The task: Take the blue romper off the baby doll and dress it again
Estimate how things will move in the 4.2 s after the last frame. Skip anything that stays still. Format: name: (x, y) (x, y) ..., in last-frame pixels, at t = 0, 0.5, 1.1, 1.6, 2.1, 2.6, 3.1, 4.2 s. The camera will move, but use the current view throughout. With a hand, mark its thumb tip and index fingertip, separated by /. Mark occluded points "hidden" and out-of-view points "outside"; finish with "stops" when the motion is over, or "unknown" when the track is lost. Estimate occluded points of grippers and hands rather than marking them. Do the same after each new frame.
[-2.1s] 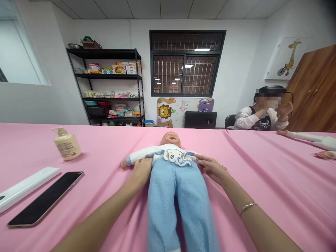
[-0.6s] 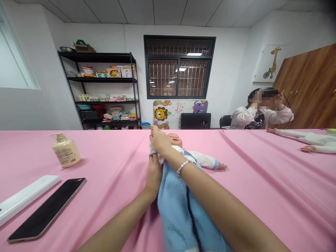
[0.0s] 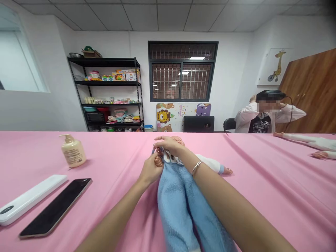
blue romper with elephant bib: (183, 194) (185, 190) (186, 189) (183, 188) (184, 191) (191, 196) stops
left hand: (164, 165)/(165, 160) (141, 151)/(138, 148) (164, 163)/(163, 162) (165, 158)/(164, 158) unknown
right hand: (154, 148)/(153, 142) (169, 146)/(170, 142) (196, 163)/(196, 162) (202, 163)/(201, 161) (203, 161)/(201, 161) (219, 166)/(219, 159) (206, 157)/(209, 143) (199, 154)/(197, 155)

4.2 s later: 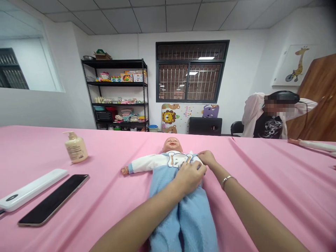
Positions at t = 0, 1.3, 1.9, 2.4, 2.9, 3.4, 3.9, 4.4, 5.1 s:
blue romper with elephant bib: (183, 200) (178, 193) (177, 190) (178, 187) (182, 186) (180, 186) (180, 186) (177, 183) (175, 182)
left hand: (201, 175)/(203, 173) (166, 153)/(163, 148) (152, 179)/(154, 177) (159, 175)/(163, 172) (156, 170)/(161, 168) (149, 167)/(154, 163) (160, 163)/(160, 165) (153, 155)/(153, 160) (160, 163)/(160, 158)
right hand: (197, 157)/(195, 158) (197, 164)/(193, 157) (200, 188)/(199, 187) (193, 169)/(189, 170) (195, 164)/(194, 166) (163, 245)/(170, 240) (194, 165)/(193, 165) (197, 163)/(200, 166) (191, 170)/(190, 168)

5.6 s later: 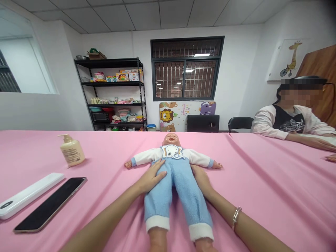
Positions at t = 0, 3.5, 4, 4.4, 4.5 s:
blue romper with elephant bib: (174, 180) hidden (176, 181) (182, 186) (183, 187)
right hand: (191, 172)/(187, 167) (179, 132)/(180, 131) (173, 139)/(179, 129) (165, 150)/(167, 128) (163, 153)/(164, 131)

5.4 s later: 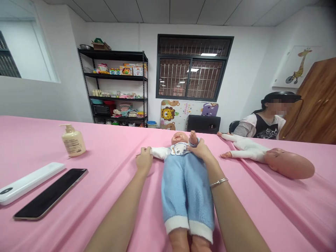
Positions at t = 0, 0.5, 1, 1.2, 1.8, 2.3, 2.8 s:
baby doll in white top with blue cuffs: (184, 163) (173, 160) (175, 161) stops
blue romper with elephant bib: (186, 183) (177, 179) stops
left hand: (150, 155)/(151, 150) (139, 156)/(141, 145) (140, 153)/(143, 150) (141, 155)/(143, 151) (157, 162)/(159, 155) (156, 159)/(158, 159) (157, 161)/(159, 159)

